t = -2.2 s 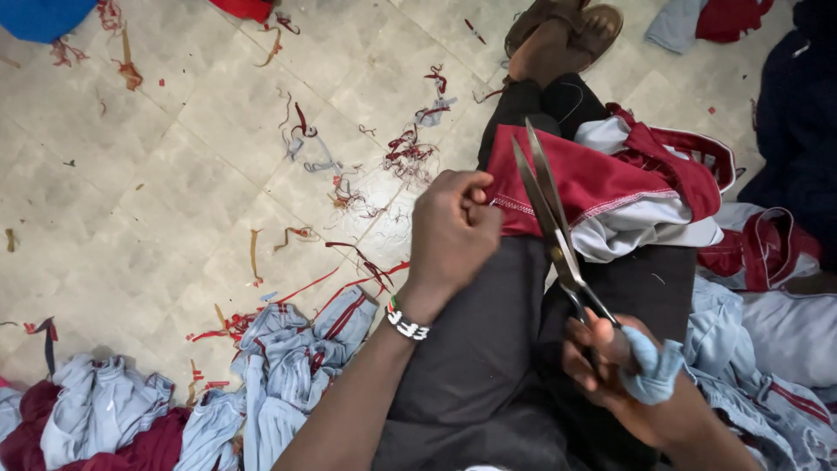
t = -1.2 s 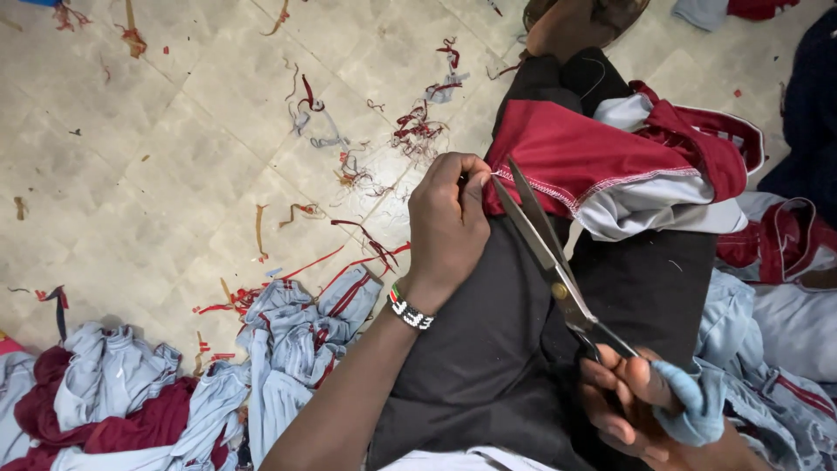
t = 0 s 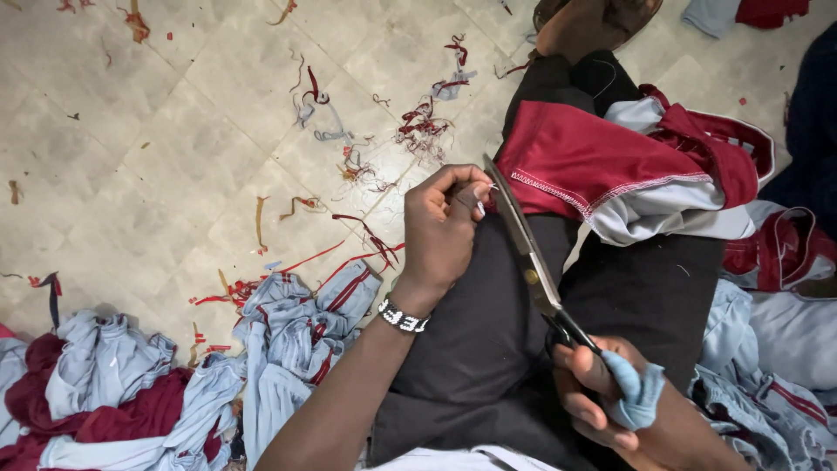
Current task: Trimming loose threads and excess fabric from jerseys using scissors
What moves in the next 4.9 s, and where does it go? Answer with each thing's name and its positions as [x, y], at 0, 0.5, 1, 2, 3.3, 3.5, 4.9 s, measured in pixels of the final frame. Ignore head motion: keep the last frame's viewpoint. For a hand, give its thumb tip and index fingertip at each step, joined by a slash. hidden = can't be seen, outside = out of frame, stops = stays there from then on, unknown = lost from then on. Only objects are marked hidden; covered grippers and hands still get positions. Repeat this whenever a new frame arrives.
large tailor scissors: [538, 279] [582, 250] [584, 256] [574, 272] [706, 181] [716, 166] [670, 122]
left hand: [486, 188]/[493, 183] [444, 159]/[448, 133] [488, 161]/[502, 156] [439, 128]/[448, 121] [371, 154]/[351, 205] [424, 160]/[424, 162] [542, 181]/[505, 161]
right hand: [581, 353]/[576, 371] [617, 332]/[600, 341] [625, 330]/[627, 373] [624, 354]/[607, 360] [619, 272]/[655, 278] [623, 257]/[665, 264] [581, 225]/[618, 228]

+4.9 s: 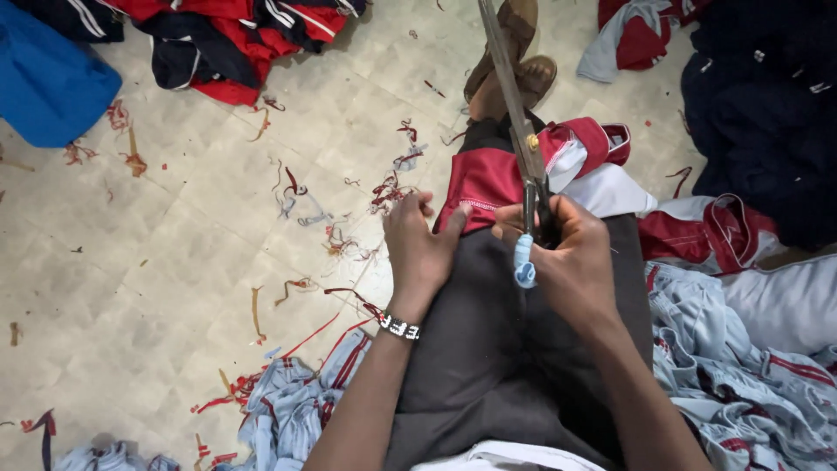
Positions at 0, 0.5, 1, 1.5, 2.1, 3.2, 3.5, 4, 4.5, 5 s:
large tailor scissors: [527, 147] [549, 132] [595, 119] [569, 130] [571, 134] [550, 139] [549, 140] [544, 144] [550, 307] [528, 304]
left hand: [468, 212]/[437, 202] [486, 207]/[496, 185] [480, 169]/[490, 149] [514, 191]/[517, 194] [507, 208]/[506, 195] [465, 184]/[474, 185] [454, 190]/[450, 193] [472, 197]/[480, 202] [463, 199]/[469, 196] [467, 200]/[468, 197]
right hand: [490, 234]/[520, 231] [501, 210]/[526, 207] [544, 185]/[559, 195] [526, 205]/[546, 206] [527, 202]/[544, 205] [516, 207]/[530, 209] [517, 204]/[530, 208] [514, 218]/[532, 212] [625, 381]/[609, 399] [590, 360]/[586, 383]

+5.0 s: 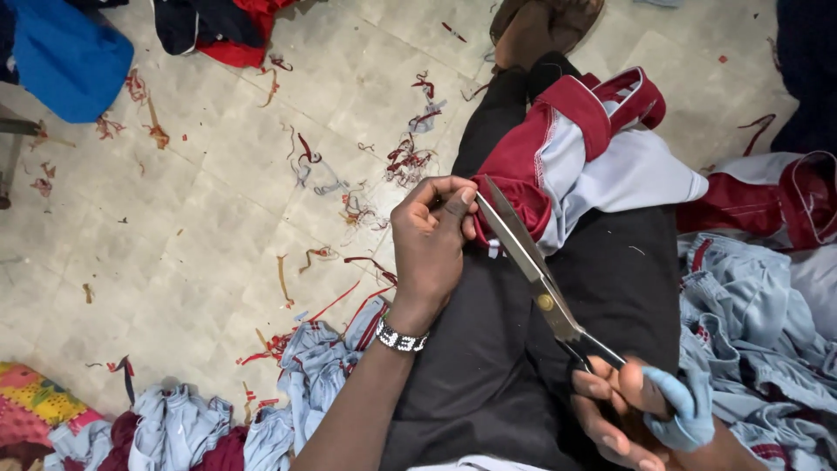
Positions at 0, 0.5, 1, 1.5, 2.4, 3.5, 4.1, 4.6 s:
large tailor scissors: [551, 300] [555, 318] [568, 227] [558, 124] [606, 151] [580, 231] [547, 277] [530, 266]
red and white jersey: [575, 154] [574, 158] [569, 164] [558, 166] [574, 173] [546, 175] [538, 175] [536, 176]
left hand: [472, 193]/[474, 190] [458, 195]/[462, 190] [398, 199]/[396, 188] [435, 226]/[433, 208] [456, 198]/[465, 200] [483, 259]/[464, 194] [465, 261]/[449, 187] [470, 262]/[454, 190]
right hand: [619, 366]/[611, 393] [626, 408]/[611, 416] [560, 325]/[597, 328] [527, 216]/[556, 213] [567, 209]/[596, 213] [568, 328]/[590, 322] [545, 379]/[594, 362] [523, 369]/[572, 344]

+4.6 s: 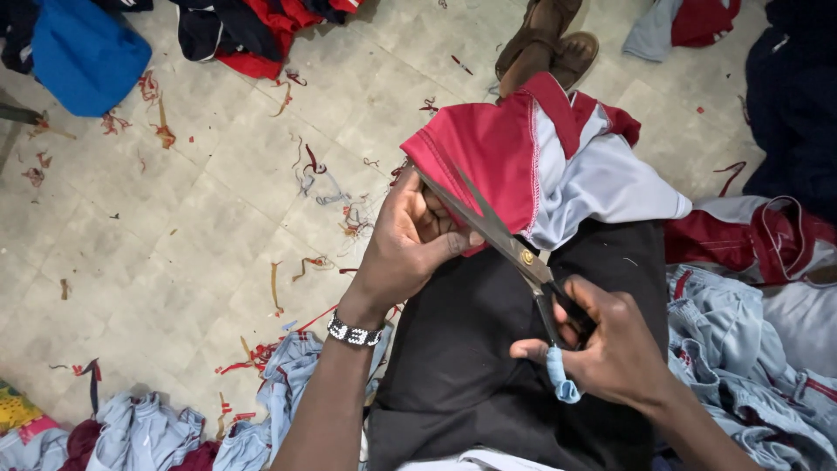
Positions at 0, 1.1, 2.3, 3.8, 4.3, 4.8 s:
large tailor scissors: [527, 259] [539, 256] [552, 272] [544, 266] [547, 268] [562, 275]
left hand: [479, 241]/[469, 174] [488, 238]/[472, 161] [476, 218]/[460, 154] [483, 247]/[457, 214] [504, 260]/[481, 205] [490, 236]/[489, 186]
right hand: [516, 356]/[563, 333] [531, 356]/[589, 337] [547, 373]/[592, 358] [535, 374]/[594, 345] [541, 369]/[598, 356] [554, 372]/[610, 361]

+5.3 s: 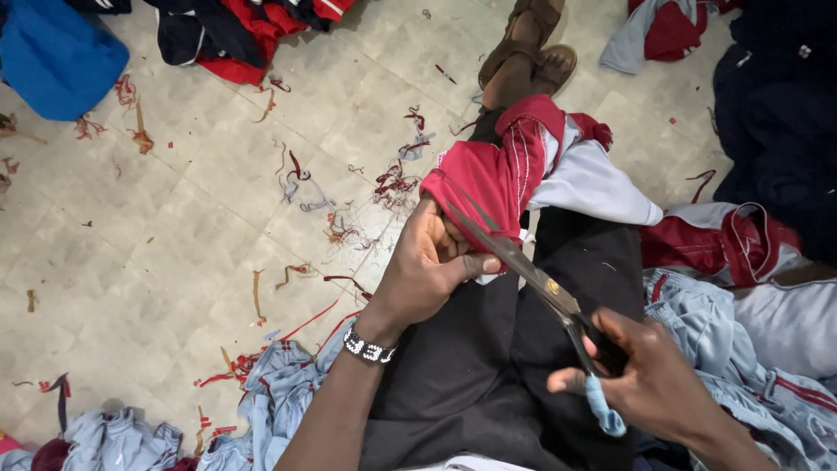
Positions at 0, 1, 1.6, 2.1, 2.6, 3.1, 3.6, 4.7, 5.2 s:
large tailor scissors: [552, 289] [536, 277] [489, 373] [493, 346] stops
red and white jersey: [539, 170] [546, 177] [543, 149] [592, 122] [678, 194] [712, 225] [794, 249] [774, 204] [689, 215]
left hand: [497, 268]/[484, 212] [487, 259]/[483, 218] [481, 187]/[492, 154] [598, 21]/[607, 33] [615, 165]/[635, 163] [626, 158]/[652, 157] outside [705, 340]/[695, 321] [668, 344]/[716, 334]
right hand: [549, 391]/[595, 370] [535, 371]/[587, 358] [596, 400]/[582, 377] [649, 167]/[637, 180] [741, 226]/[749, 230] outside [799, 330]/[772, 301] outside unknown

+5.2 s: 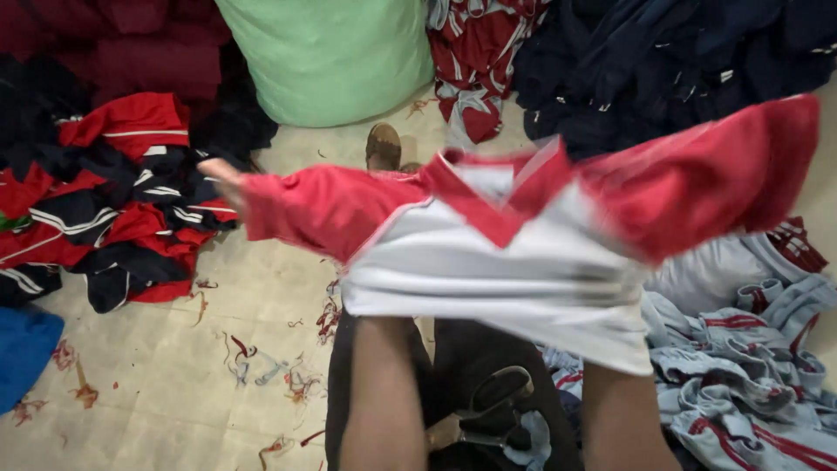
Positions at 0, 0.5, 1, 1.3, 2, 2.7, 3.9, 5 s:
red and white jersey: [504, 242] [456, 241] [403, 280] [403, 271] [404, 280] [401, 277] [397, 285] [398, 287]
left hand: [538, 341]/[561, 315] [341, 240]/[354, 197] [290, 332]/[254, 321] [352, 298]/[373, 283] [342, 324]/[340, 320] [324, 304]/[319, 306] [377, 348]/[361, 313] [369, 341]/[356, 319]

